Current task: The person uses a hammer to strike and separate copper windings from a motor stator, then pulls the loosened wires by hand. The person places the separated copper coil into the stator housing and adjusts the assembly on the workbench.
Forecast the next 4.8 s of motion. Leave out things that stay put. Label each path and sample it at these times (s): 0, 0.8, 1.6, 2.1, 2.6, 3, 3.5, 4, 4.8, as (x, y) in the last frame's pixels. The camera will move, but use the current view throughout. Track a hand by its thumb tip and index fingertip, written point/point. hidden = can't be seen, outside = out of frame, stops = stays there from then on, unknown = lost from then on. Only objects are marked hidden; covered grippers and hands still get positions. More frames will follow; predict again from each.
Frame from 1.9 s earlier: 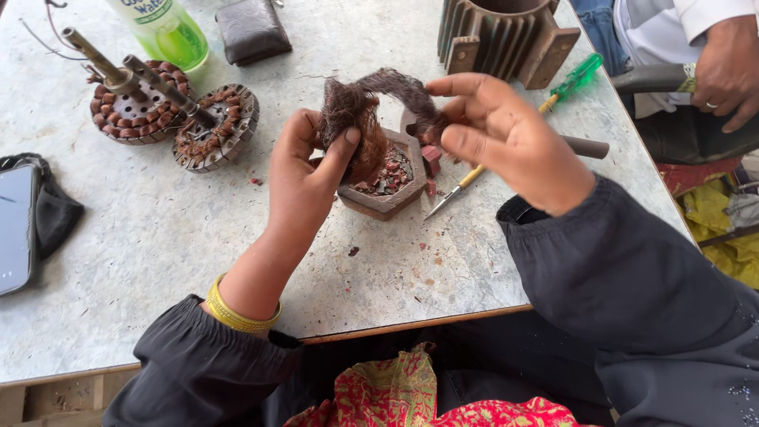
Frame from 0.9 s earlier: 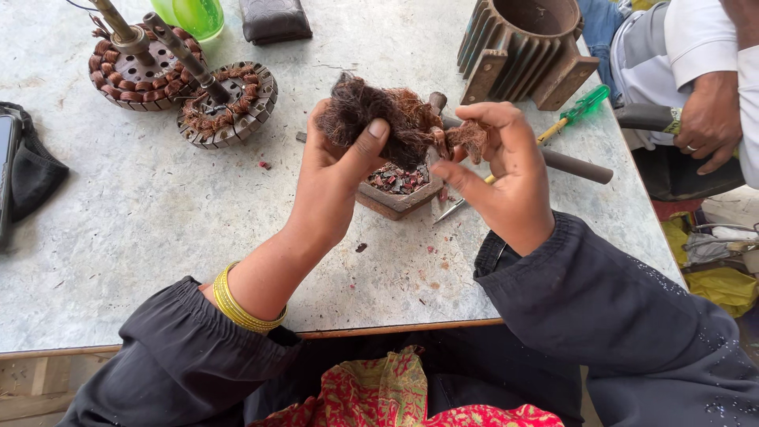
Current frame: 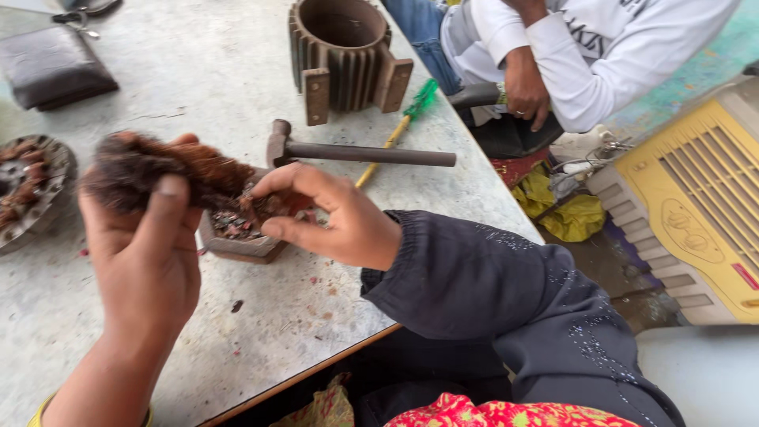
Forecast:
tangled copper wire bundle: (172, 174) (222, 212) (279, 210) (276, 199) (275, 193) (283, 217) (241, 189) (276, 204) (272, 184)
left hand: (171, 183)/(133, 146) (198, 195)/(208, 153) (301, 248)/(279, 167) (264, 220)/(259, 166) (261, 212)/(250, 154) (288, 245)/(282, 175) (227, 189)/(229, 165) (282, 238)/(275, 196) (278, 225)/(256, 180)
right hand: (269, 230)/(258, 194) (270, 260)/(257, 175) (294, 229)/(289, 180) (286, 250)/(280, 177) (288, 224)/(275, 175) (296, 235)/(278, 191) (282, 225)/(270, 159) (304, 189)/(296, 167) (286, 232)/(272, 178)

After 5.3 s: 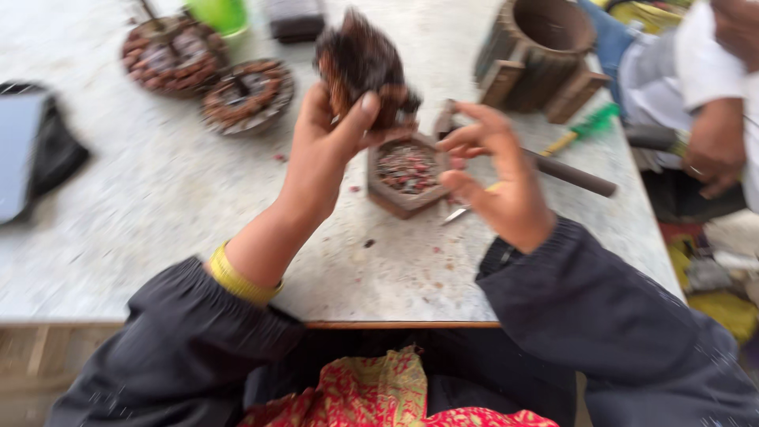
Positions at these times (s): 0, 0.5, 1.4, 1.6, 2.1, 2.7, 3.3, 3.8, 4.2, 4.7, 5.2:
tangled copper wire bundle: (362, 71) (305, 43) (369, 70) (364, 68) (363, 59) (313, 17) (364, 51) stops
finned metal motor housing: (540, 53) (525, 50) (507, 66) (507, 66) (517, 47) (409, 40) (375, 86) (375, 86) (375, 86) (375, 81) (365, 81)
metal hammer: (534, 160) (534, 160) (534, 160) (534, 160) (534, 160) (534, 160) (534, 160) (512, 148) (561, 104) (540, 117) (535, 123)
left hand: (368, 102)/(364, 81) (314, 74)/(300, 49) (360, 91)/(336, 55) (353, 92)/(336, 53) (355, 83)/(343, 50) (341, 65)/(304, 26) (334, 61)/(319, 48) (350, 68)/(340, 63) (372, 109)/(355, 74) (375, 113)/(361, 88) (372, 109)/(356, 84)
right hand: (439, 180)/(463, 107) (496, 99)/(536, 34) (382, 215)/(378, 128) (457, 100)/(487, 40) (477, 79)/(507, 32) (457, 49)/(434, 46) (440, 93)/(415, 74) (486, 165)/(472, 143) (528, 126)/(518, 104) (487, 106)/(490, 87) (395, 183)/(411, 135)

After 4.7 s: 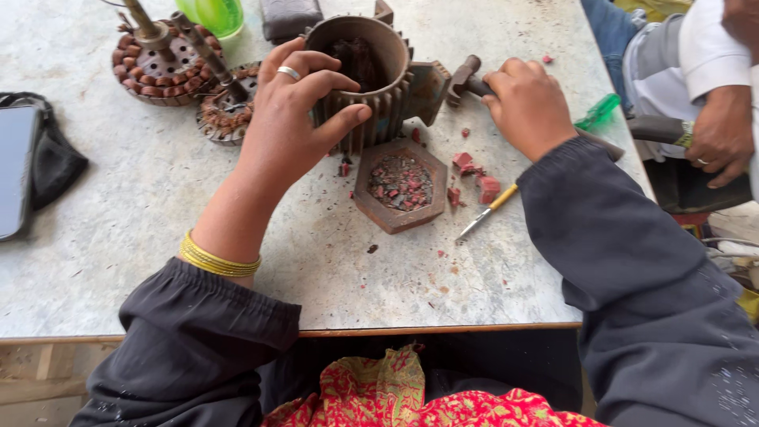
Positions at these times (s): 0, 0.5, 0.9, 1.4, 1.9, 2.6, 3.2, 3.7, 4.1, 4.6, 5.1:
tangled copper wire bundle: (358, 62) (358, 62) (358, 62) (358, 62) (358, 62) (358, 62) (358, 62) (363, 89) (368, 112) (374, 146) (377, 167)
finned metal motor housing: (362, 81) (354, 81) (358, 64) (354, 61) (354, 61) (359, 59) (358, 73) (363, 97) (369, 104) (377, 136) (384, 158)
hexagonal metal dish of scraps: (400, 185) (400, 185) (386, 187) (445, 155) (451, 155) (468, 151) (468, 151) (468, 151) (487, 133) (474, 126) (476, 132)
left hand: (364, 113)/(350, 89) (362, 109)/(346, 85) (353, 87)/(297, 20) (357, 158)/(301, 115) (344, 123)/(348, 99) (353, 105)/(358, 57) (358, 110)/(362, 78) (387, 138)/(384, 99) (385, 153)/(376, 129) (425, 211)/(438, 165) (397, 160)/(367, 108)
right hand: (479, 102)/(482, 83) (386, 183)/(403, 134) (377, 234)/(374, 140) (434, 194)/(434, 109) (441, 191)/(437, 105) (327, 248)/(325, 162) (405, 163)/(409, 158) (435, 141)/(438, 129) (493, 178)/(493, 86) (485, 174)/(476, 81) (480, 180)/(471, 91)

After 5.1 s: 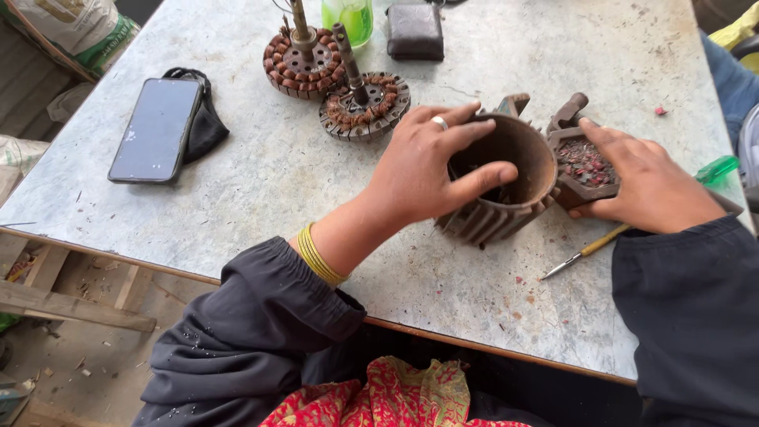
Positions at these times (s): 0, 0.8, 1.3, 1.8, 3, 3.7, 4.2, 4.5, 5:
tangled copper wire bundle: (484, 184) (515, 234) (515, 234) hidden hidden hidden hidden hidden hidden
finned metal motor housing: (498, 178) (510, 242) stops
hexagonal metal dish of scraps: (584, 166) (583, 171) (596, 181) stops
yellow screwdriver with green handle: (619, 231) (619, 231) (619, 231) (619, 231) (650, 234) (631, 234) (629, 230) (625, 242) (639, 275)
stator with frayed copper windings and dark shaft: (364, 104) (364, 112) (457, 61) (537, 209) (544, 204) (522, 193) stops
left hand: (511, 182)/(487, 127) (368, 56)/(353, 44) (446, 20)/outside (602, 169)/(620, 151) (532, 184)/(554, 153) (168, 117)/(102, 92) (216, 154)/(162, 148) (244, 156)/(178, 143) (248, 146)/(181, 139)
right hand: (577, 216)/(588, 124) (589, 203)/(604, 125) (629, 162)/(638, 111) (700, 153)/(701, 127) (717, 194)/(698, 190) (677, 216)/(651, 194) (676, 215)/(659, 203) (683, 225)/(665, 216) (689, 266)/(692, 257)

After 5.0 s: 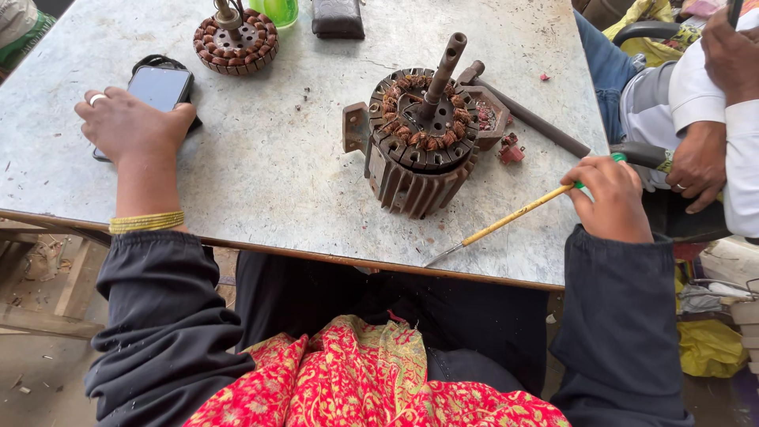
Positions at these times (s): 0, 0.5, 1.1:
yellow screwdriver with green handle: (534, 204) (591, 149) (638, 223)
left hand: (182, 112)/(109, 105) (244, 84)/(186, 37) (403, 103)/(409, 78)
right hand: (566, 189)/(566, 181) (631, 216)/(642, 214) (623, 289)/(633, 267)

